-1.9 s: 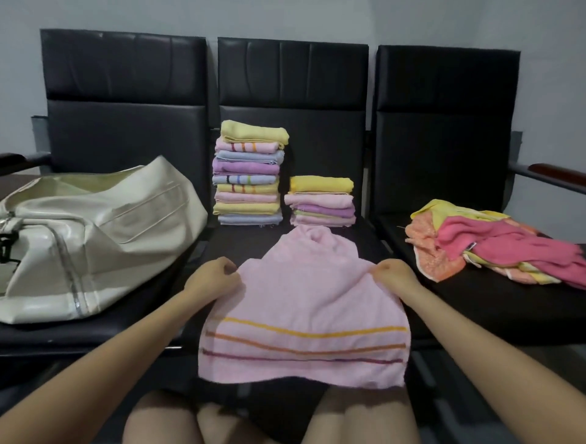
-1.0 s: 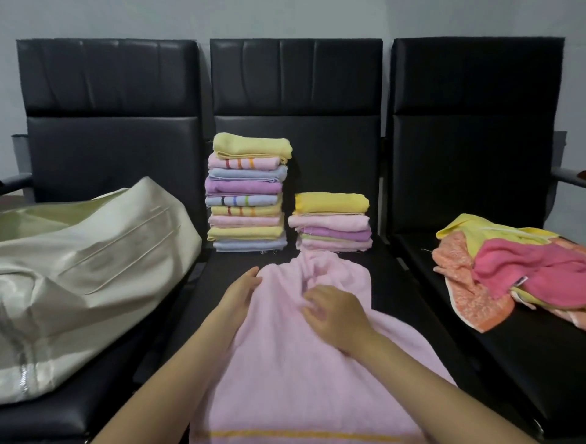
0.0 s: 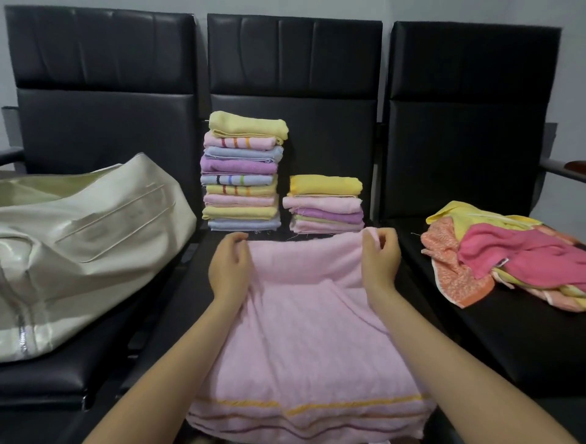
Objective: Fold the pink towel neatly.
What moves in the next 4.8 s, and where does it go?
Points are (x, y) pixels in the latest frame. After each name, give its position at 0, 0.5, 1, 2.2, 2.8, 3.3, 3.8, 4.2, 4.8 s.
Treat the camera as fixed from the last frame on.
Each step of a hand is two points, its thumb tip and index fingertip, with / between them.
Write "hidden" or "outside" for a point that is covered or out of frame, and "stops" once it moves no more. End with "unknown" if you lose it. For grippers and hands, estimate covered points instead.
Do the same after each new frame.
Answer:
light pink striped towel: (309, 334) (307, 340) (306, 329) (308, 329) (295, 327) (290, 328) (292, 314) (289, 313) (304, 302)
left hand: (241, 243)/(246, 236) (252, 251)/(249, 255) (244, 233)/(253, 238) (282, 264)/(270, 257) (276, 250)/(266, 240) (260, 358)/(256, 337) (264, 319)/(261, 324) (277, 348)/(272, 351) (282, 306)/(252, 310)
right hand: (365, 236)/(366, 242) (357, 264)/(363, 266) (371, 255)/(371, 262) (373, 213)/(364, 204) (309, 307)/(315, 294) (298, 340)/(306, 339) (278, 357)/(300, 347) (293, 342)/(307, 353) (347, 305)/(334, 300)

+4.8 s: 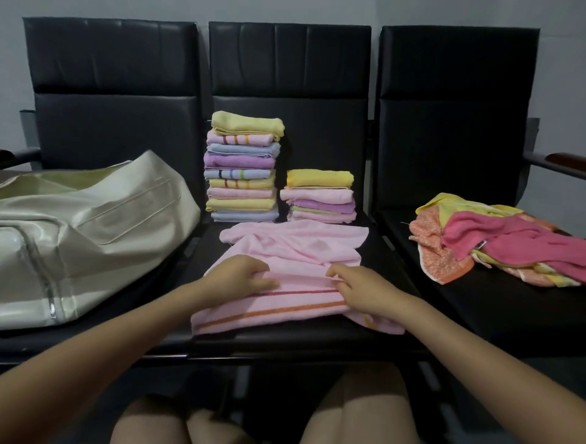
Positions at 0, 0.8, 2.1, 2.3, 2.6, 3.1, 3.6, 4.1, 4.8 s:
light pink striped towel: (298, 277) (297, 263) (292, 266) (288, 277) (292, 278) (295, 278) (294, 278) (291, 281) (288, 181)
left hand: (278, 280)/(251, 284) (261, 231)/(258, 242) (232, 238)/(226, 243) (231, 235)/(230, 242) (231, 237)/(224, 242) (229, 240)/(228, 240) (229, 241)/(228, 242) (225, 248)/(229, 247) (176, 98)/(186, 93)
right hand: (336, 279)/(326, 276) (323, 250)/(327, 251) (345, 208)/(344, 211) (334, 234)/(338, 242) (345, 239)/(350, 246) (342, 232)/(341, 235) (341, 235)/(335, 235) (343, 241)/(336, 238) (382, 79)/(376, 72)

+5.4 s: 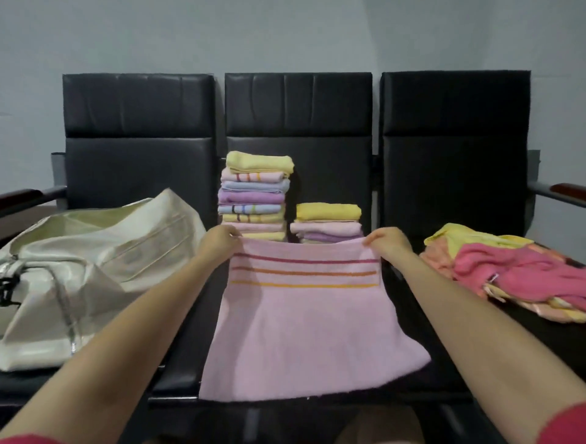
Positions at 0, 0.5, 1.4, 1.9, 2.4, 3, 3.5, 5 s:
light pink striped towel: (307, 320) (306, 336) (315, 329) (320, 344) (319, 331) (323, 321) (321, 325) (297, 303)
left hand: (236, 243)/(241, 242) (249, 267)/(247, 255) (223, 335)/(224, 313) (277, 385)/(283, 368) (304, 383)/(303, 369) (247, 318)/(252, 327) (250, 286)/(254, 291) (279, 270)/(289, 271)
right hand: (367, 241)/(361, 242) (353, 266)/(347, 256) (415, 341)/(406, 325) (368, 412)/(361, 379) (365, 350)/(359, 346) (415, 319)/(401, 317) (395, 288)/(389, 295) (334, 261)/(330, 256)

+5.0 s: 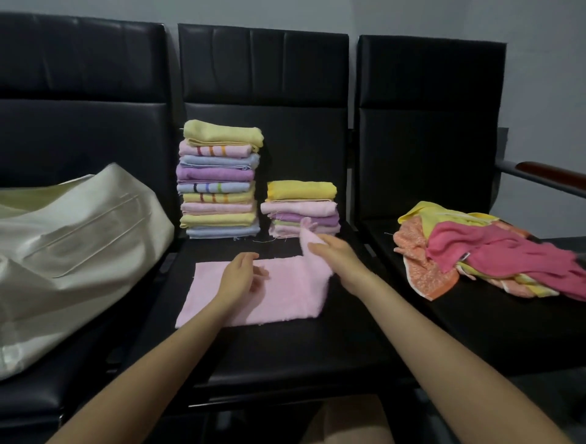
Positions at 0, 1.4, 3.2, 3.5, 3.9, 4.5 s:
light pink striped towel: (270, 291) (275, 280) (256, 275) (275, 270) (308, 185) (295, 178)
left hand: (249, 256)/(260, 256) (263, 260)/(266, 263) unknown
right hand: (310, 245)/(304, 240) (291, 269)/(302, 263) (276, 279)/(274, 284) (290, 286)/(289, 275) (332, 178)/(341, 166) (343, 192)/(336, 184)

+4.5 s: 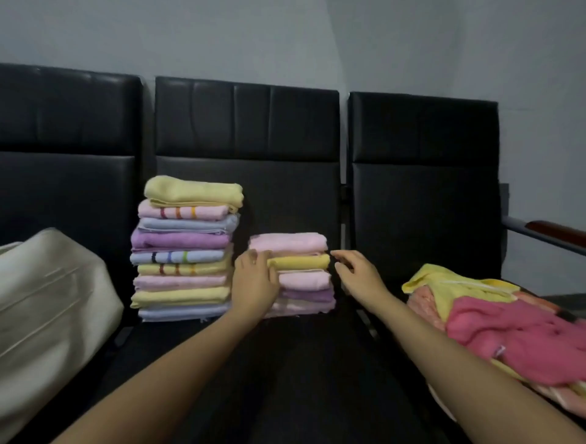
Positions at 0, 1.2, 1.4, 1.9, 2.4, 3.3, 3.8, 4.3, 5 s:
hot pink towel: (517, 337) (564, 353) outside (507, 266) (304, 261) (292, 430) (272, 438) outside (284, 428)
left hand: (271, 267)/(266, 257) (436, 348)/(435, 343) (442, 342)/(435, 336) (451, 51)/(477, 87) (180, 26)/(228, 66) (138, 323)/(146, 330) (134, 334)/(135, 344) (151, 434)/outside (142, 361)/(146, 376)
right hand: (338, 264)/(330, 253) (544, 324)/(530, 324) outside outside (361, 17)/(345, 48) (323, 324)/(333, 332) (289, 340)/(300, 344) (249, 427)/(260, 400) (341, 337)/(340, 354)

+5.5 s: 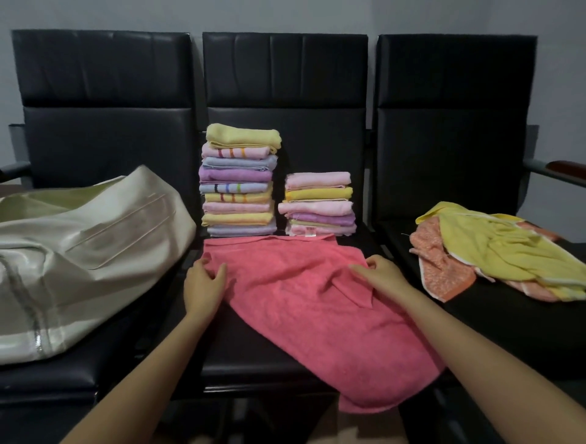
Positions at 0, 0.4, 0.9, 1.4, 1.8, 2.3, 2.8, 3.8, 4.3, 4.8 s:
hot pink towel: (320, 311) (322, 313) (298, 305) (291, 306) (289, 308) (289, 301) (281, 293) (283, 278) (285, 319) (289, 314)
left hand: (224, 265)/(212, 263) (240, 281)/(223, 308) (250, 276)/(261, 282) (225, 261)/(224, 261) (240, 281)/(227, 298) (230, 260)/(222, 264) (270, 339)/(260, 330) (239, 257)/(238, 261) (235, 292)/(230, 297) (217, 265)/(215, 271)
right hand: (347, 265)/(360, 273) (345, 296)/(356, 294) (326, 267)/(326, 270) (352, 256)/(347, 265) (345, 283)/(353, 293) (365, 272)/(363, 273) (307, 330)/(310, 328) (311, 252)/(310, 257) (323, 277)/(322, 282) (336, 271)/(333, 274)

